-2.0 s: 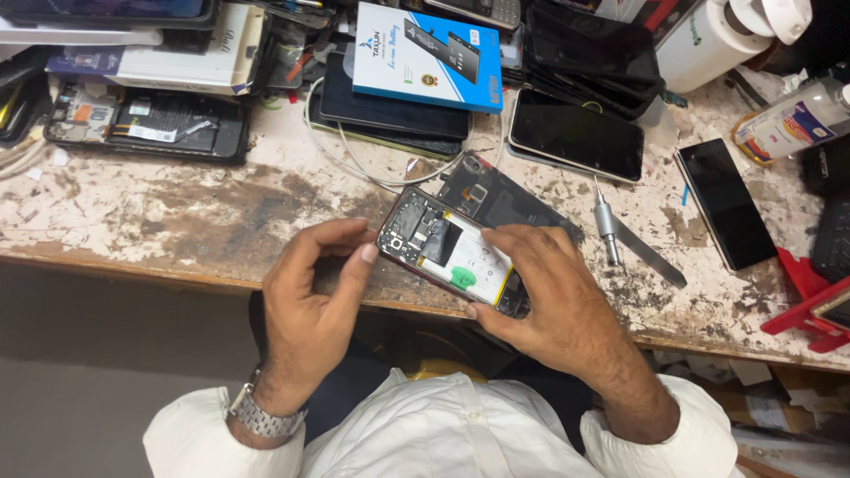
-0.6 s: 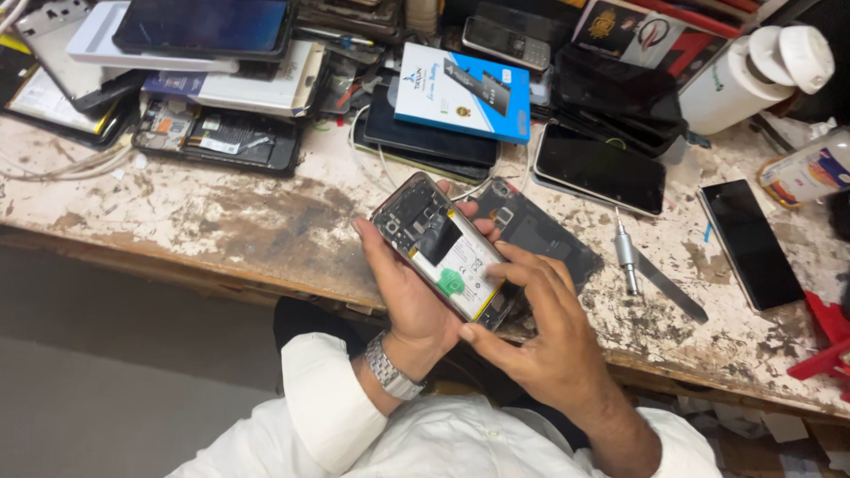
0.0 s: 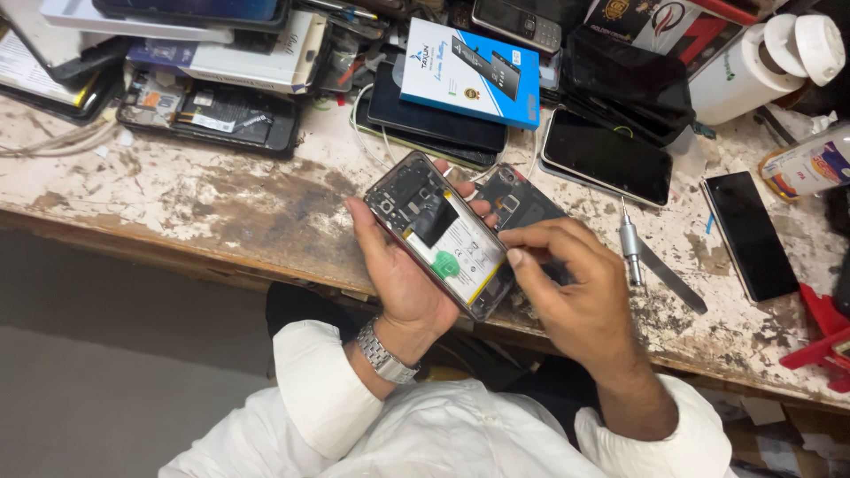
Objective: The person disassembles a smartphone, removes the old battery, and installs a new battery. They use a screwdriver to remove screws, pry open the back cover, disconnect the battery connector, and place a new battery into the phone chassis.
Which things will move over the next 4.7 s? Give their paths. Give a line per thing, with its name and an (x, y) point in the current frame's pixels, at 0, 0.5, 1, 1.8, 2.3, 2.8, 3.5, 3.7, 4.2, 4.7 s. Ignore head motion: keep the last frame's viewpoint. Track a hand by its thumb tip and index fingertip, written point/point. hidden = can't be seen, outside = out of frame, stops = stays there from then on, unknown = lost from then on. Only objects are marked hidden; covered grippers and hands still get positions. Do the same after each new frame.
opened smartphone chassis: (440, 235) (433, 227) (467, 204) (546, 168) (536, 165) (522, 155) (512, 156) (486, 145) (443, 147) (441, 171)
white battery with green tab: (456, 251) (452, 245) (486, 224) (552, 196) (545, 191) (537, 181) (526, 180) (506, 174) (466, 174) (462, 195)
maroon phone mid-frame: (440, 235) (433, 227) (467, 204) (543, 167) (536, 165) (522, 155) (512, 156) (486, 145) (443, 147) (441, 171)
small black motherboard cover: (416, 202) (411, 199) (448, 175) (543, 133) (531, 130) (509, 120) (498, 120) (469, 111) (420, 113) (413, 134)
left hand: (347, 198)/(442, 166) (343, 197)/(437, 165) (386, 176)/(468, 149) (505, 120)/(558, 105) (490, 123)/(546, 107) (446, 113)/(535, 87) (429, 111)/(521, 85) (400, 112)/(489, 76) (335, 119)/(447, 75) (327, 143)/(446, 91)
right hand: (513, 258)/(507, 240) (474, 280)/(480, 270) (510, 256)/(517, 246) (575, 246)/(575, 227) (562, 251)/(563, 239) (566, 253)/(568, 228) (577, 245)/(583, 239) (598, 244)/(603, 236) (610, 250)/(611, 248) (607, 242)/(607, 228)

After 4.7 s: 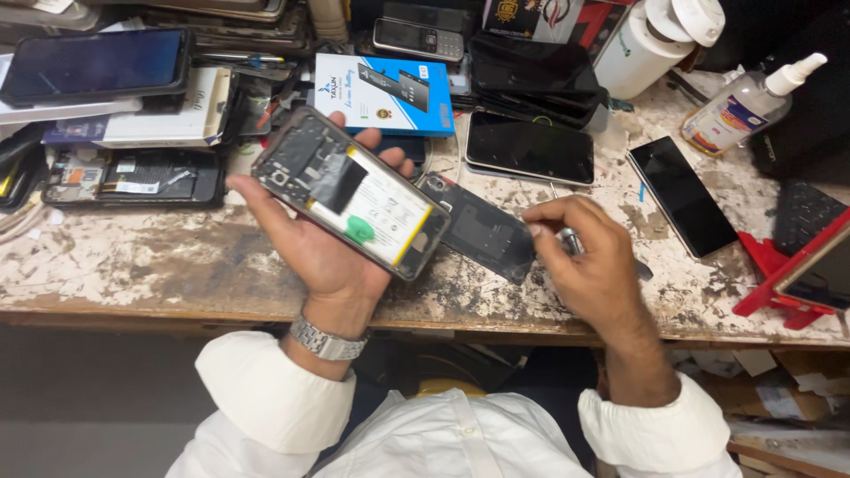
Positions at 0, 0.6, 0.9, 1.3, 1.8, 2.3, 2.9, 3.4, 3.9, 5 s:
opened smartphone chassis: (351, 194) (379, 217) (371, 223) (393, 213) (406, 197) (487, 217) (421, 203) (418, 207) (404, 207) (396, 209)
white battery with green tab: (376, 212) (399, 236) (390, 238) hidden hidden hidden hidden hidden hidden hidden
maroon phone mid-frame: (351, 194) (377, 218) (365, 228) (390, 215) (409, 194) (495, 208) (427, 197) (423, 201) (409, 203) (415, 202)
small black motherboard cover: (315, 165) (349, 185) (341, 189) hidden hidden hidden hidden hidden hidden hidden
left hand: (229, 189)/(338, 119) (261, 194)/(370, 136) (265, 196)/(366, 142) (346, 181)/(363, 148) (446, 224)/(378, 129) (471, 239)/(457, 140) (416, 198)/(381, 151) (414, 202)/(375, 152) (418, 212)/(377, 157) (438, 231)/(371, 162)
right hand: (531, 229)/(528, 216) (463, 245)/(463, 220) (419, 321)/(424, 265) (452, 288)/(451, 257) (477, 277)/(481, 236) (541, 250)/(552, 228) (488, 269)/(485, 243) (492, 262)/(490, 232) (481, 272)/(481, 243) (451, 229)/(449, 198)

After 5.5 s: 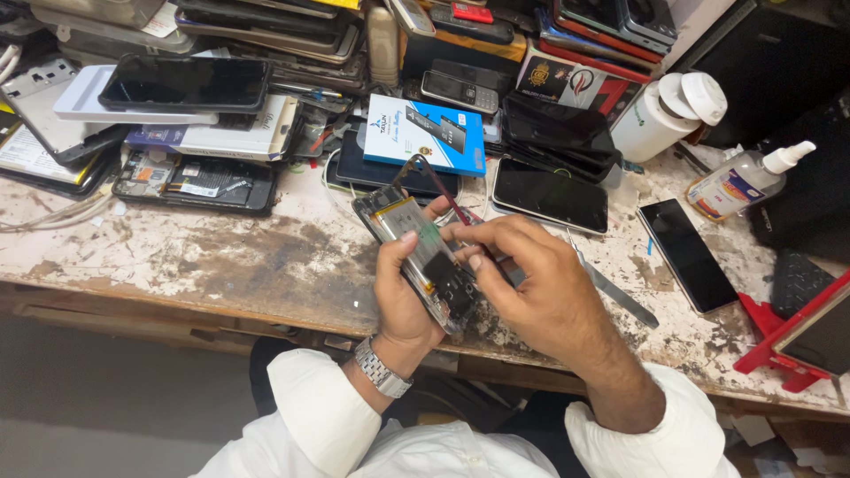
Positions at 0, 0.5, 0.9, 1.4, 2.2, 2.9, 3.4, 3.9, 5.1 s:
opened smartphone chassis: (416, 258) (423, 257) (408, 265) (391, 262) (395, 266) (407, 269) (279, 296) (326, 288) (506, 299)
white battery with green tab: (409, 239) (417, 236) (399, 246) (384, 243) (394, 249) (414, 259) (404, 242) hidden (339, 262)
maroon phone mid-frame: (448, 210) (462, 197) (472, 169) (498, 223) (491, 236) stops
small black motherboard cover: (448, 281) (453, 285) (436, 290) (427, 289) (513, 241) stops
left hand: (406, 235)/(444, 200) (398, 232)/(430, 194) (376, 241)/(413, 203) (361, 242)/(399, 194) (367, 245)/(400, 194) (360, 250)/(414, 201) (202, 291)/(254, 212) (251, 301)/(303, 217) (459, 361)/(468, 340)
right hand: (477, 260)/(458, 231) (505, 250)/(486, 216) (530, 229)/(510, 197) (512, 289)/(490, 265) (532, 258)/(524, 236) (431, 295)/(453, 262) (425, 238)/(427, 230) (426, 305)/(415, 268) (529, 302)/(530, 268)

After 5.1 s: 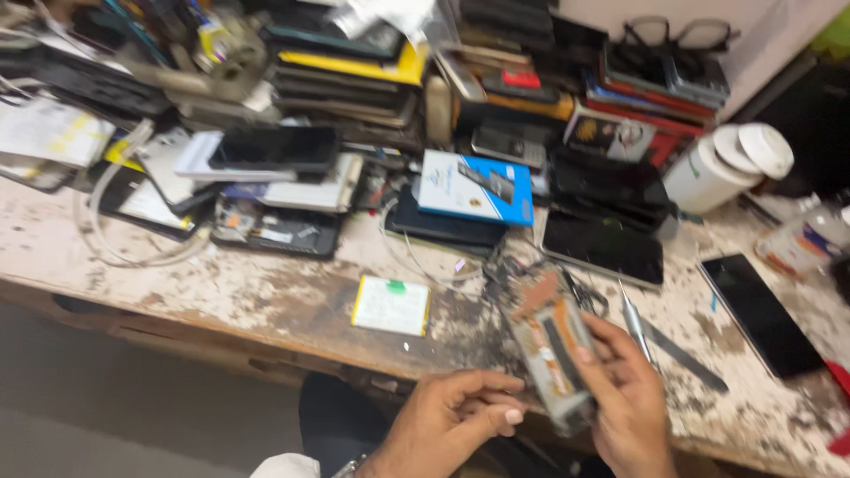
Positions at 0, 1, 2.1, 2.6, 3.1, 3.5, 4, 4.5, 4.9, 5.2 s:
opened smartphone chassis: (554, 351) (581, 339) (576, 339) (679, 335) (524, 363) (498, 356) (501, 363) stops
white paper sheet: (392, 16) (392, 16) outside (472, 168) (508, 376) stops
clear zip bag: (392, 27) (392, 27) (415, 102) (440, 161) (440, 161) (440, 161) (431, 154) (412, 132) (470, 187) (494, 255)
clear film with gold print: hidden hidden (359, 109) (371, 143) (387, 186) (387, 186) (400, 179) (413, 172) (460, 233) (489, 296)
left hand: (504, 412)/(515, 391) (332, 44)/(341, 30) outside (326, 184)/(348, 156) (448, 396)/(465, 370) (452, 365)/(439, 335) (399, 203)/(399, 203) (371, 127)/(379, 121) (416, 175)/(426, 174) (467, 269)/(478, 241)
right hand: (578, 356)/(579, 320) (606, 349)/(613, 317) (601, 349)/(606, 316) (700, 355)/(714, 326) (549, 351)/(532, 325) (518, 352)/(521, 333) (542, 364)/(544, 354) (546, 365)/(548, 355) (560, 309)/(592, 258) (514, 272)/(525, 219)

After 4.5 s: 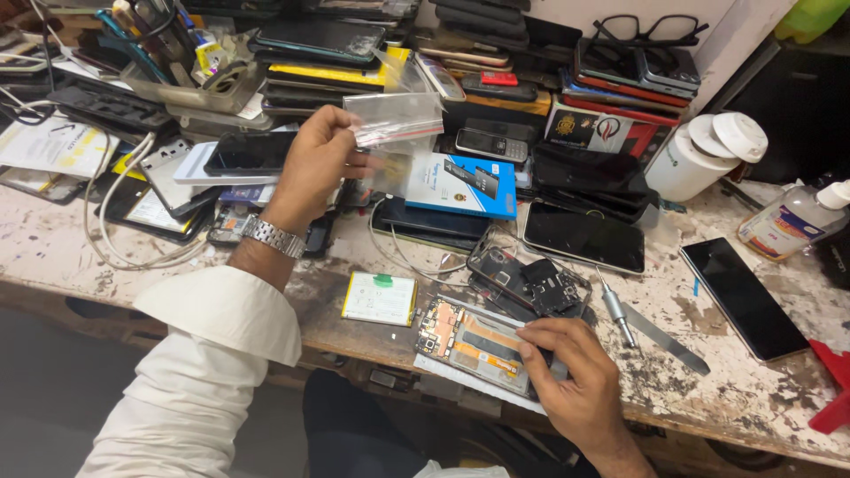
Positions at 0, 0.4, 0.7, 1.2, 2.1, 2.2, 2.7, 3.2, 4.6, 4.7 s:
clear zip bag: (394, 133) (444, 180) (462, 240) (519, 198) (643, 128) (636, 133) (616, 145) stops
clear film with gold print: (394, 170) (431, 221) (451, 275) (453, 269) (367, 248) (365, 250) (363, 251) (415, 241) (476, 272) (497, 292)
left hand: (354, 129)/(362, 123) (391, 170)/(401, 169) (436, 254)/(448, 228) (426, 281)/(438, 245) (351, 263)/(359, 248) (352, 268)/(358, 253) (358, 273)/(364, 262) (390, 267)/(400, 253) (454, 321)/(425, 262) (479, 333)/(460, 275)
right hand: (525, 348)/(526, 338) (528, 289)/(553, 239) (481, 256)/(487, 205) (576, 207)/(567, 210) (690, 121)/(678, 108) (675, 123)/(664, 110) (621, 166)/(637, 101) (483, 233)/(468, 204) (490, 302)/(479, 277) (518, 320)/(517, 293)

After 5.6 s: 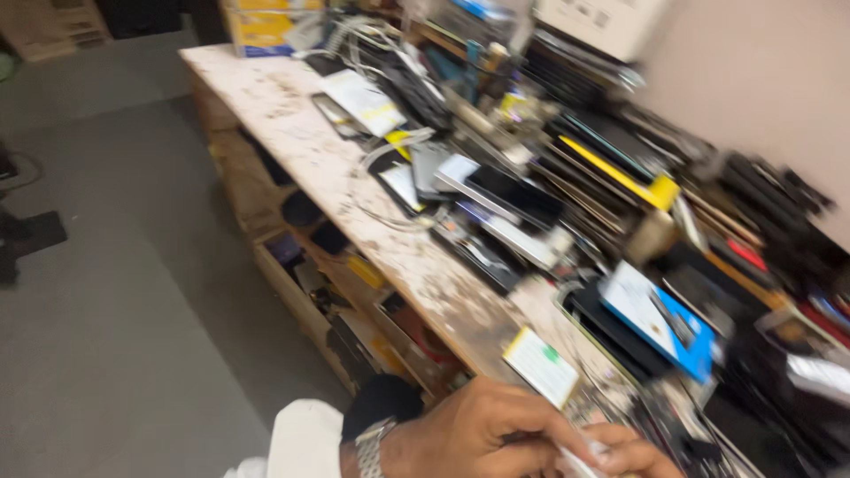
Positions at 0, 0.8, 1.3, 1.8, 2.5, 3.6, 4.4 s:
clear film with gold print: (579, 459) hidden hidden (119, 82) hidden hidden hidden
right hand: outside/(608, 468) (484, 347)/(488, 335) unknown

